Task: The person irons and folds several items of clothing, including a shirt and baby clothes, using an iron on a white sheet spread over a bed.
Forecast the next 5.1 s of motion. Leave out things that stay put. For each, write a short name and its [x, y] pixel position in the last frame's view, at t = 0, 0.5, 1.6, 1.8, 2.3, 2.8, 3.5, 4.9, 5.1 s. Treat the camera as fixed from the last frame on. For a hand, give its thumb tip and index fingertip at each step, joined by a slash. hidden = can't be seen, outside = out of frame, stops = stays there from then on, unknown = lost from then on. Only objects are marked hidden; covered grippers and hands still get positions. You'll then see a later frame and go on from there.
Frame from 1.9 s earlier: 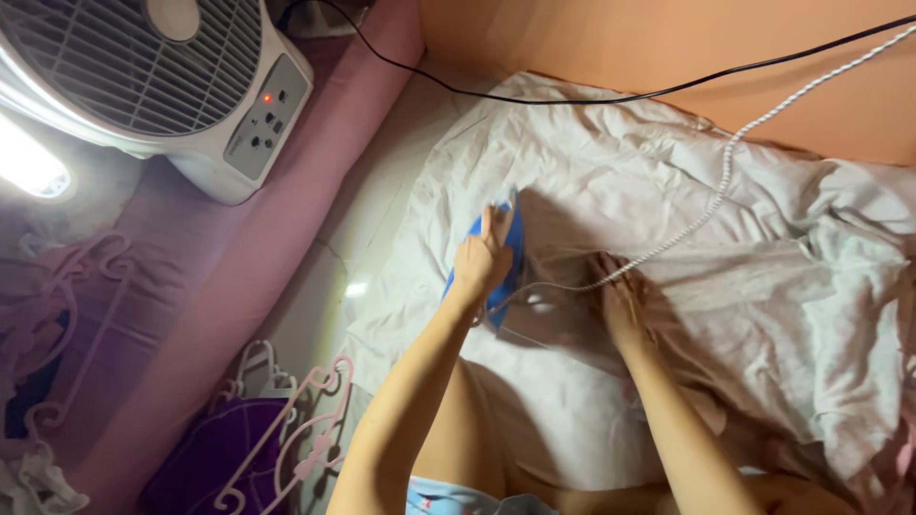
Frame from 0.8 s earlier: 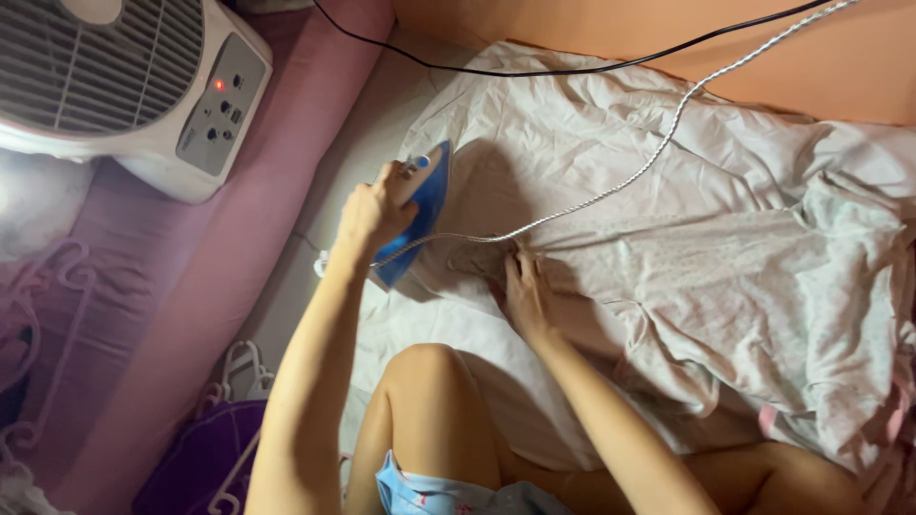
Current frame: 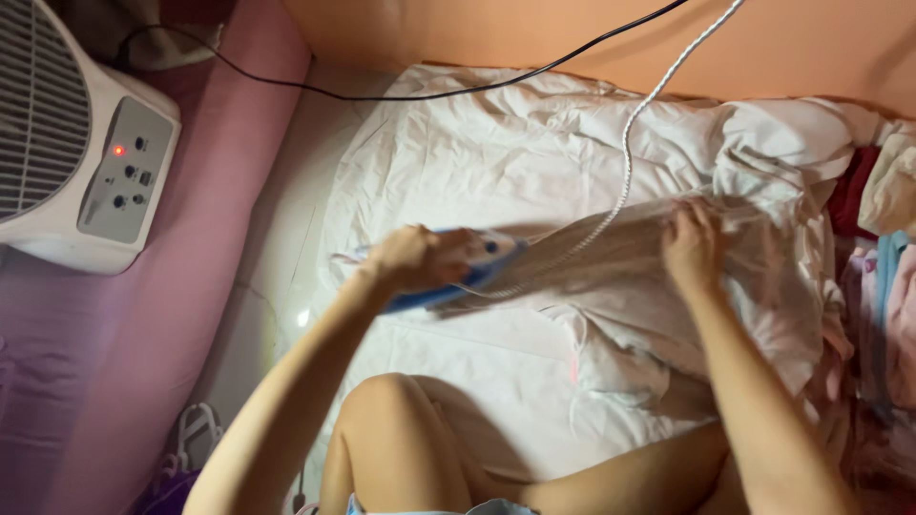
blue and white clothes iron: [447, 267] [533, 282] [465, 232] [466, 234] [507, 249] [499, 262] [612, 244] [600, 260] [691, 244]
white dotted baby romper with pink trim: [658, 293] [673, 286] [670, 281] [690, 271] [650, 279] [662, 273] [655, 280] [672, 288] [656, 275]
left hand: [467, 270]/[477, 235] [551, 275]/[557, 242] [478, 215]/[465, 184] [489, 227]/[485, 197] [530, 241]/[532, 211] [516, 252]/[511, 220] [639, 238]/[640, 212] [630, 258]/[635, 235] [746, 234]/[739, 214]
right hand: [666, 219]/[672, 207] [727, 213]/[733, 183] [656, 217]/[658, 203] [605, 217]/[602, 206] [625, 210]/[624, 200] [731, 199]/[738, 186] [759, 216]/[764, 193] [802, 259]/[812, 243] [788, 266]/[807, 246]

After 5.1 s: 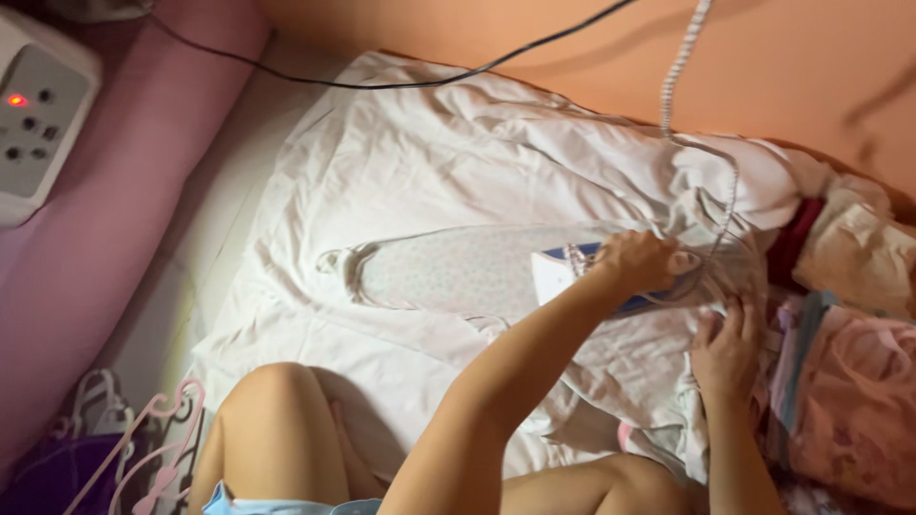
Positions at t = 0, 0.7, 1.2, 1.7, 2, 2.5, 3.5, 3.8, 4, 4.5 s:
blue and white clothes iron: [618, 276] [282, 267] [148, 206] [218, 181] [420, 277] [522, 295] [469, 292] [548, 285] [441, 288] [246, 213]
white dotted baby romper with pink trim: [580, 303] [578, 301] [564, 297] [496, 314] [487, 326] [487, 331] [487, 332] [484, 325] [494, 329] [523, 320]
left hand: [671, 274]/[669, 252] [311, 239]/[314, 214] [127, 189]/[96, 161] [211, 172]/[200, 145] [440, 281]/[455, 251] [538, 307]/[559, 277] [490, 305]/[515, 283] [581, 286]/[589, 260] [465, 287]/[471, 251] [241, 208]/[215, 197]
right hand: [707, 312]/[729, 295] [451, 291]/[455, 259] [389, 260]/[387, 238] [479, 287]/[495, 264] [593, 326]/[620, 306] [589, 346]/[643, 315] [630, 339]/[658, 324] [629, 340]/[665, 325] [632, 343]/[666, 327] [465, 289]/[491, 258]

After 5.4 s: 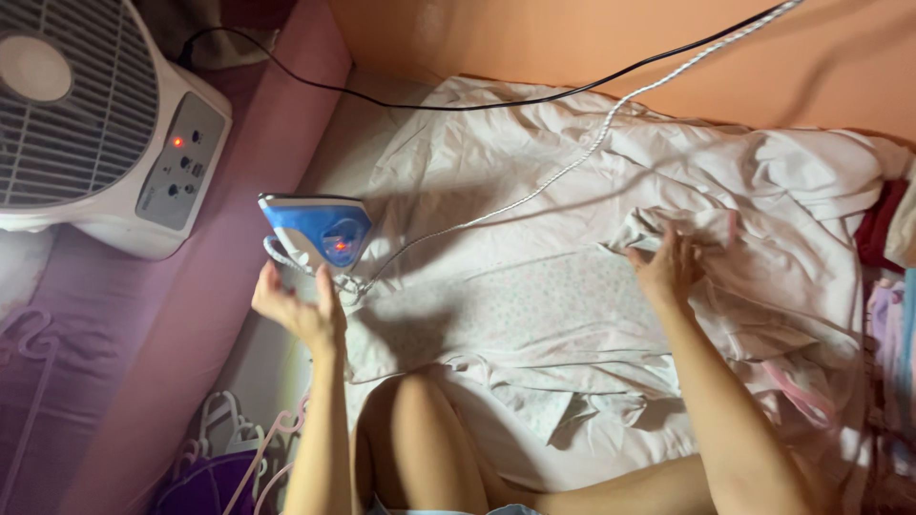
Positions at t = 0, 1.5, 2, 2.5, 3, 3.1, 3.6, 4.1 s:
blue and white clothes iron: [318, 232] [318, 232] [318, 232] [318, 232] [318, 232] [318, 232] [302, 178] [399, 258]
white dotted baby romper with pink trim: [572, 315] [689, 262] [684, 268] [674, 265] [667, 253] [666, 244] [646, 255] [667, 260]
left hand: [330, 271]/[287, 264] [489, 292]/[458, 278] [461, 279]/[457, 276] [431, 289]/[424, 284] [377, 274]/[286, 254] [390, 272]/[298, 253] [323, 221]/[276, 200] [409, 251]/[399, 217]
right hand: [632, 251]/[664, 230] [792, 316]/[823, 290] [600, 263]/[608, 255] [533, 280]/[540, 275] [485, 240]/[510, 222] [483, 205]/[513, 199] [474, 227]/[467, 219] [503, 275]/[509, 270]

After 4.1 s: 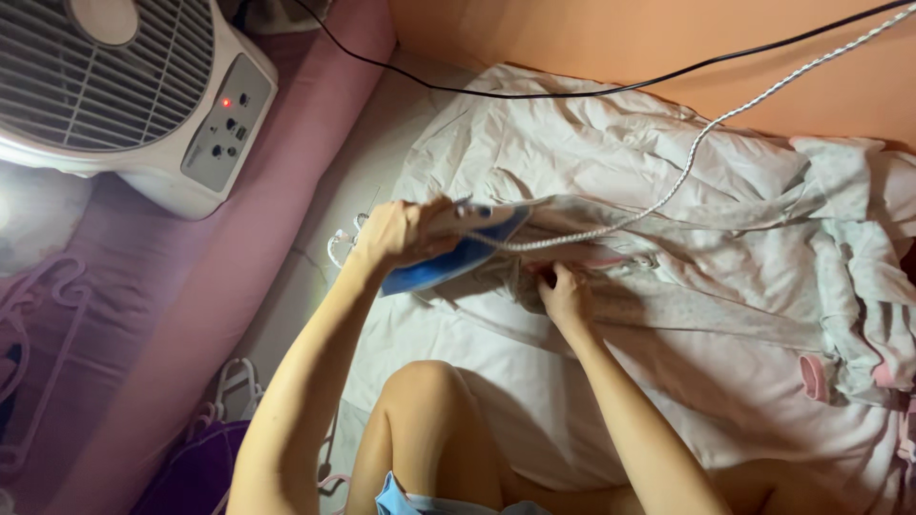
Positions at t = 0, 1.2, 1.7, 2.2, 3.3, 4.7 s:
blue and white clothes iron: [447, 248] [477, 262] [481, 260] [411, 249] [505, 276] [470, 255]
white dotted baby romper with pink trim: [716, 275] [704, 268] [708, 270] [713, 280] [714, 282] [697, 273]
left hand: [455, 241]/[447, 205] [487, 275]/[488, 238] [489, 265]/[485, 231] [426, 241]/[405, 210] [512, 287]/[507, 253] [494, 260]/[485, 223]
right hand: [539, 273]/[546, 269] [576, 283]/[581, 271] [577, 289]/[585, 274] [536, 282]/[529, 253] [627, 259]/[636, 249] [651, 335]/[670, 306]

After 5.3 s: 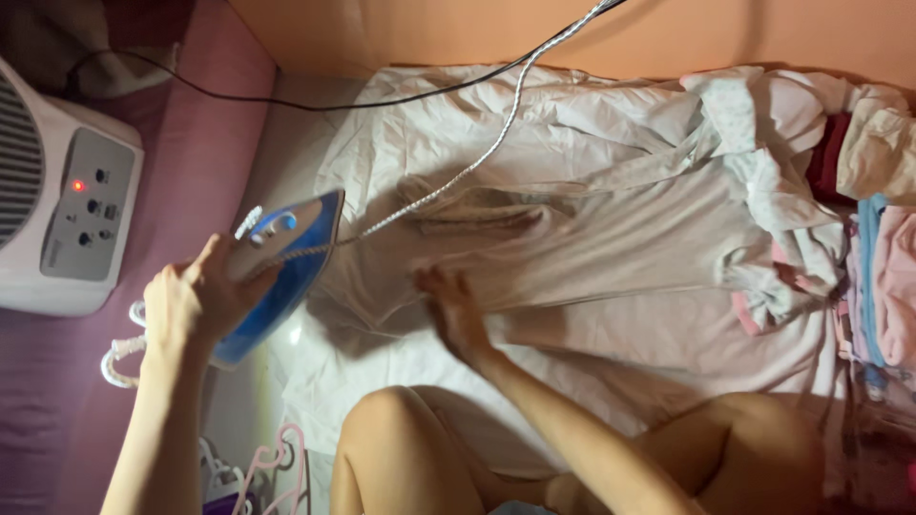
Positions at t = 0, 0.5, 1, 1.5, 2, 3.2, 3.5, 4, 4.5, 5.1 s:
blue and white clothes iron: [275, 278] [431, 290] [506, 284] [540, 292] [636, 280] [652, 253] [488, 297] [284, 296] [232, 245] [569, 303]
white dotted baby romper with pink trim: [608, 243] [625, 249] [644, 240] [637, 248] [616, 244] [606, 247] [628, 249] [640, 251] [580, 265] [574, 267]
left hand: [278, 270]/[237, 247] [442, 295]/[430, 259] [528, 285]/[511, 251] [556, 298]/[545, 261] [667, 283]/[689, 268] [691, 246]/[703, 237] [499, 295]/[513, 268] [288, 299]/[250, 284] [232, 260]/[179, 252] [570, 316]/[589, 273]
right hand: [431, 301]/[421, 279] [691, 298]/[721, 284] [761, 318]/[784, 317] [786, 327]/[799, 327] [778, 332]/[790, 323] [775, 324]/[799, 309] [762, 327]/[788, 317] [474, 324]/[457, 281] [374, 306]/[378, 259] [657, 355]/[685, 353]

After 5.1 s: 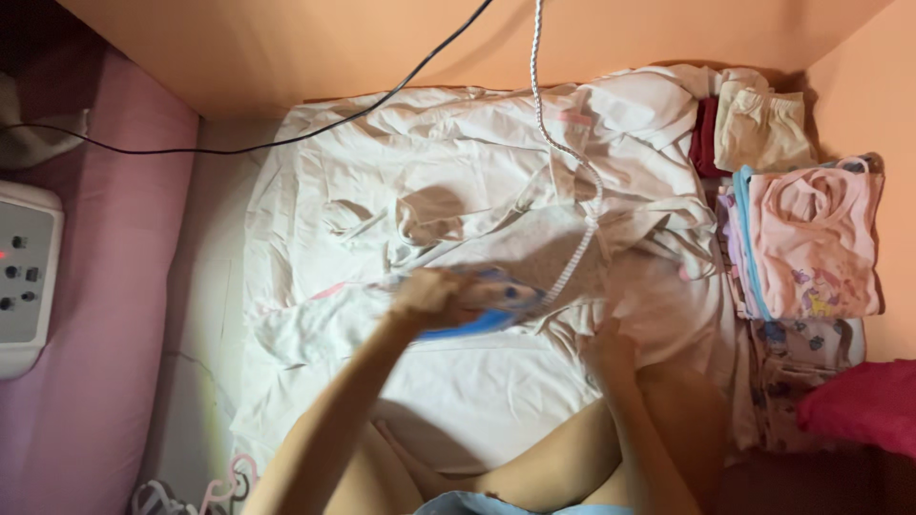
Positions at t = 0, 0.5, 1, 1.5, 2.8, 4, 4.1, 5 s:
blue and white clothes iron: [472, 302] [557, 266] [515, 287] [371, 290] [248, 300] [253, 294] [254, 291] [314, 281]
white dotted baby romper with pink trim: [494, 265] [491, 265] [499, 266] [486, 276] [429, 229] [393, 200] [394, 205] [412, 192]
left hand: [475, 313]/[486, 271] [579, 263]/[565, 241] [532, 291]/[534, 259] [386, 287]/[363, 261] [244, 294]/[201, 299] [253, 294]/[212, 294] [252, 289]/[212, 290] [311, 277]/[269, 267]
right hand: [579, 336]/[604, 329] [574, 343]/[605, 330] [575, 340]/[607, 328] [558, 326]/[578, 304] [479, 171]/[501, 153] [471, 129]/[487, 100] [468, 138]/[495, 105] [521, 256]/[530, 257]

